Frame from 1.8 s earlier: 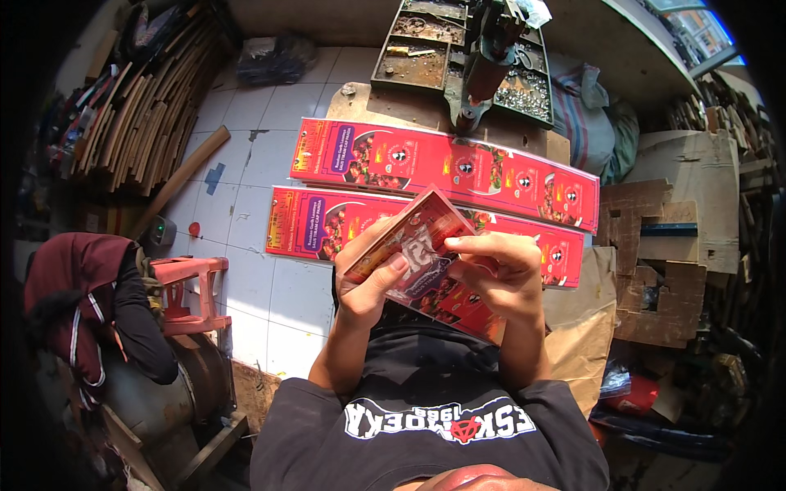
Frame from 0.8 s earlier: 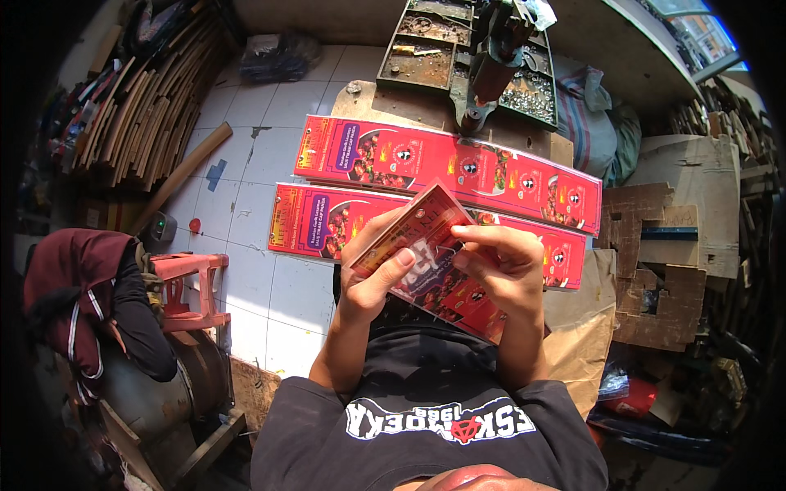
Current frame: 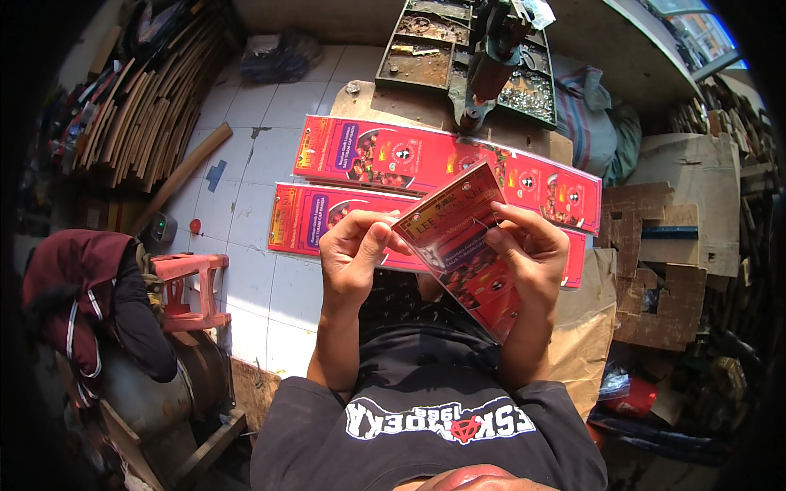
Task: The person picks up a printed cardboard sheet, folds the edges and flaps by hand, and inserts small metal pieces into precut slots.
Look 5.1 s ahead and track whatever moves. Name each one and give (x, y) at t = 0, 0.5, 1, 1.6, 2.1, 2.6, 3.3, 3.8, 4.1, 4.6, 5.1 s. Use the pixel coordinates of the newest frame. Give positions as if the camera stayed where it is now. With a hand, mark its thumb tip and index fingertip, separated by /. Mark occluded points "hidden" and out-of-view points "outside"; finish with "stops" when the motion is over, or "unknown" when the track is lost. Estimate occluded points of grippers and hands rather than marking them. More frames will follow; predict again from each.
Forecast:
long red printed cardboard sheet: (476, 264) (459, 288) (438, 273) (461, 175) (465, 163) stops
long red printed cardboard sheet: (395, 206) (395, 206) (395, 206) (395, 206) (451, 237) (460, 238) (455, 242) (457, 245) (446, 234) (484, 267) (472, 276)
small bent metal tool: (485, 223) hidden hidden hidden hidden hidden hidden hidden hidden (557, 229) hidden
left hand: (380, 228)/(392, 226) (354, 264)/(365, 252) (243, 269)/(250, 248) (272, 176)/(253, 157) (295, 190)/(272, 173) (300, 186)/(282, 171) (284, 214)/(272, 203) (258, 239)/(233, 194) (241, 226)/(243, 172) (436, 237)/(441, 179) (449, 257)/(446, 184)
right hand: (488, 238)/(496, 207) (480, 255)/(485, 228) (616, 278)/(623, 267) (638, 197)/(642, 191) (586, 236)/(594, 228) (589, 236)/(598, 228) (584, 256)/(591, 247) (598, 269)/(606, 261) (599, 269)/(607, 262) (543, 238)/(565, 214) (483, 217)/(500, 197)

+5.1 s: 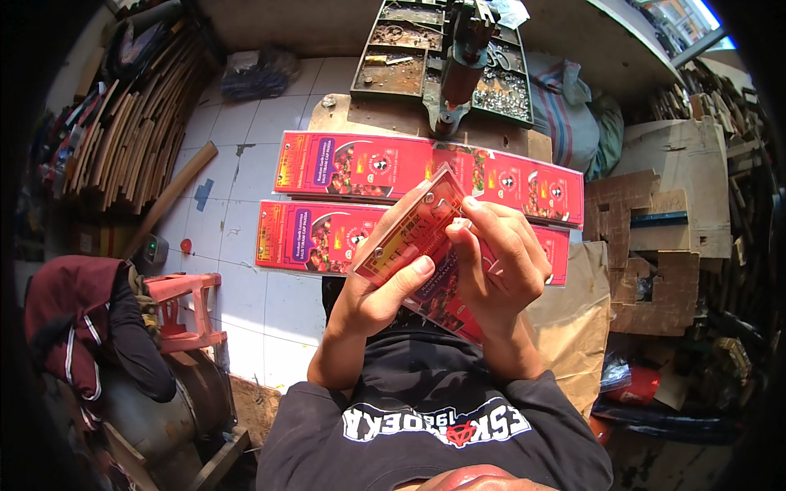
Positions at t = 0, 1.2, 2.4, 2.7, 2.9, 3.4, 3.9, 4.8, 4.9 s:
long red printed cardboard sheet: (440, 285) (438, 291) (437, 293) (443, 296) (442, 290) (441, 290) (436, 292) (425, 302) (424, 302)
left hand: (425, 266)/(419, 193) (430, 276)/(425, 195) (432, 276)/(427, 199) (434, 279)/(435, 199) (430, 278)/(429, 196) (431, 276)/(427, 194) (428, 273)/(422, 191) (426, 265)/(412, 195) (425, 265)/(412, 198)
right hand: (456, 224)/(470, 203) (458, 227)/(474, 212) (459, 215)/(474, 195) (471, 202)/(489, 180) (468, 212)/(485, 191) (459, 219)/(476, 198) (450, 223)/(467, 202) (448, 230)/(457, 215) (449, 233)/(451, 220)

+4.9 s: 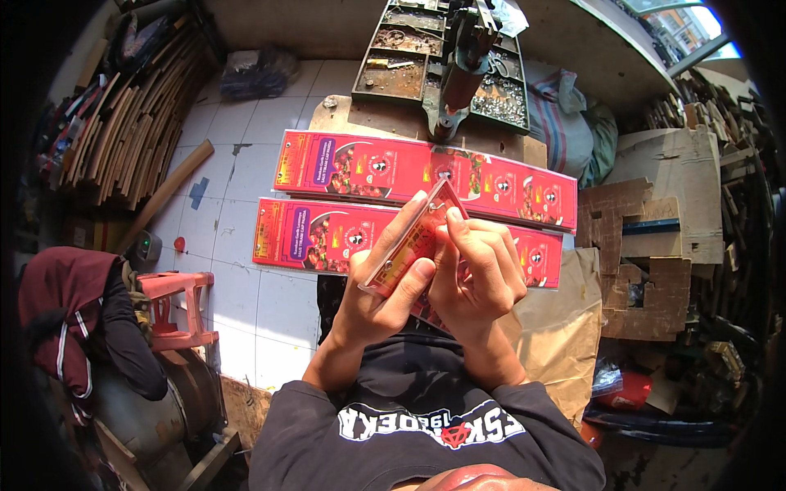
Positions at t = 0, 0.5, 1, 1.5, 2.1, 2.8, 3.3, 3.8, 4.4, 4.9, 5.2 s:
long red printed cardboard sheet: (425, 298) (425, 288) (425, 285) (439, 274) (434, 277) (436, 309) (437, 323) (433, 330) (441, 316) (470, 275) (475, 267)
small bent metal tool: hidden hidden hidden hidden hidden (413, 261) (412, 269) (401, 282) (428, 262) hidden hidden
left hand: (426, 262)/(415, 197) (419, 254)/(408, 189) (418, 256)/(410, 189) (410, 254)/(408, 196) (414, 261)/(406, 191) (389, 259)/(395, 227) (401, 273)/(384, 253) (392, 279)/(365, 268) (417, 270)/(393, 251) (400, 226)/(407, 235) (425, 255)/(433, 206)
right hand: (451, 231)/(453, 218) (442, 225)/(455, 207) (442, 221)/(456, 203) (461, 230)/(476, 202) (447, 232)/(463, 207) (427, 269)/(426, 240) (424, 279)/(422, 249) (414, 291)/(411, 262) (439, 271)/(440, 242) (495, 230)/(506, 205) (499, 213)/(512, 191)

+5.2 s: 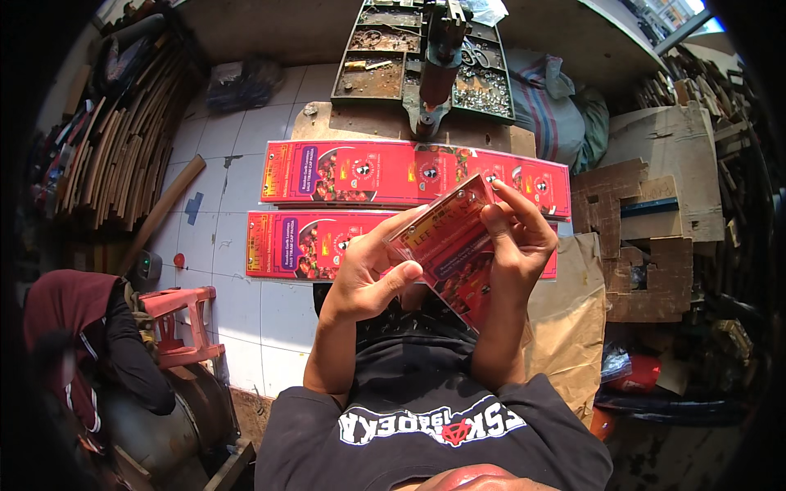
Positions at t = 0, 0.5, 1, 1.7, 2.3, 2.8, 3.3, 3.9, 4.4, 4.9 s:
long red printed cardboard sheet: (463, 265) (448, 253) (451, 254) (450, 255) (448, 254) (450, 256) (449, 257) (441, 256) (467, 253) (449, 259)
small bent metal tool: hidden hidden hidden hidden hidden hidden hidden (452, 211) (484, 216) (455, 221)
left hand: (409, 258)/(416, 206) (411, 250)/(394, 199) (415, 253)/(397, 199) (415, 256)/(395, 201) (414, 256)/(392, 203) (413, 252)/(395, 201) (412, 251)/(395, 203) (393, 236)/(389, 203) (340, 221)/(336, 213) (428, 244)/(416, 225)
right hand: (485, 209)/(497, 185) (430, 233)/(442, 211) (429, 238)/(441, 216) (425, 241)/(437, 219) (423, 239)/(431, 222) (424, 240)/(434, 225) (424, 240)/(431, 225) (454, 221)/(470, 201) (486, 224)/(495, 194) (459, 234)/(466, 203)

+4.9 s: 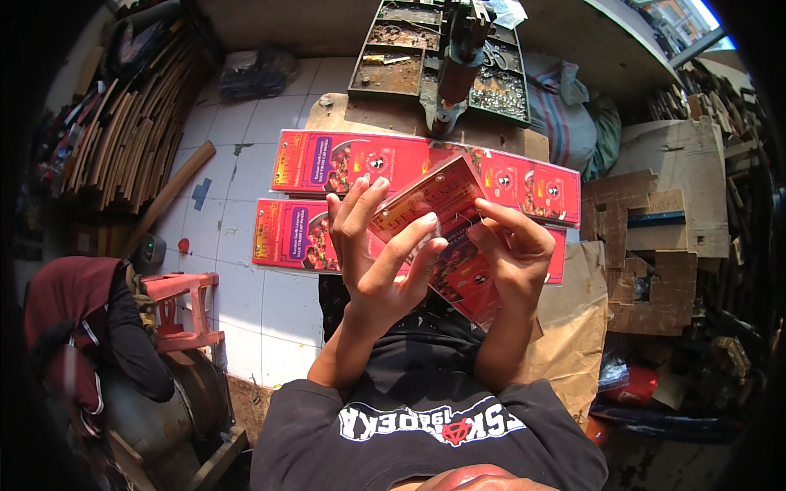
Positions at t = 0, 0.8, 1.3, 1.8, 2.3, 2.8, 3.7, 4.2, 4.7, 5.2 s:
long red printed cardboard sheet: (459, 258) (466, 249) (465, 250) (470, 249) (473, 250) (432, 233) (445, 168) stops
small bent metal tool: (467, 220) (484, 211) (483, 211) hidden hidden hidden hidden (397, 297) (409, 265) hidden
left hand: (439, 241)/(429, 221) (355, 219)/(352, 179) (401, 231)/(400, 197) (403, 229)/(398, 225) (396, 223)/(405, 210) (301, 208)/(326, 200) (325, 199)/(289, 167) outside (480, 482)/(514, 471) outside
right hand: (470, 234)/(479, 202) (485, 224)/(497, 194) (486, 222)/(500, 191) (490, 220)/(505, 189) (491, 218)/(507, 188) (520, 235)/(541, 212) (467, 230)/(467, 212) (409, 302)/(396, 290) (409, 274)/(406, 253) (471, 246)/(475, 225)

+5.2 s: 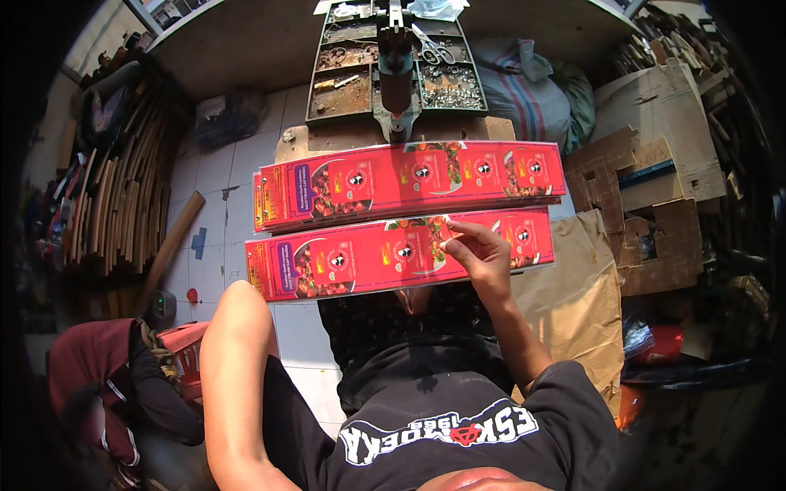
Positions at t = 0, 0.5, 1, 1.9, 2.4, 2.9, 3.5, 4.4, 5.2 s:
long red printed cardboard sheet: (415, 177) (412, 177) (427, 185) (395, 182) stops
long red printed cardboard sheet: (404, 253) (404, 253) (404, 253) (404, 253) (401, 254) (399, 262) (378, 279) (383, 291) (378, 292)
left hand: outside (298, 204)/(286, 179) (294, 209)/(281, 186) (253, 214)/(237, 199) (255, 267)/(243, 261) (230, 297)/(224, 263) (303, 248)/(304, 188) (370, 273)/(357, 201) (371, 287)/(352, 206)
right hand: (449, 246)/(450, 225) (557, 174)/(561, 166) (563, 169)/(567, 163) (566, 191)/(569, 185) (551, 228)/(555, 221) (573, 239)/(579, 232) (577, 223)/(592, 207) (395, 237)/(396, 213) (397, 228)/(403, 201)

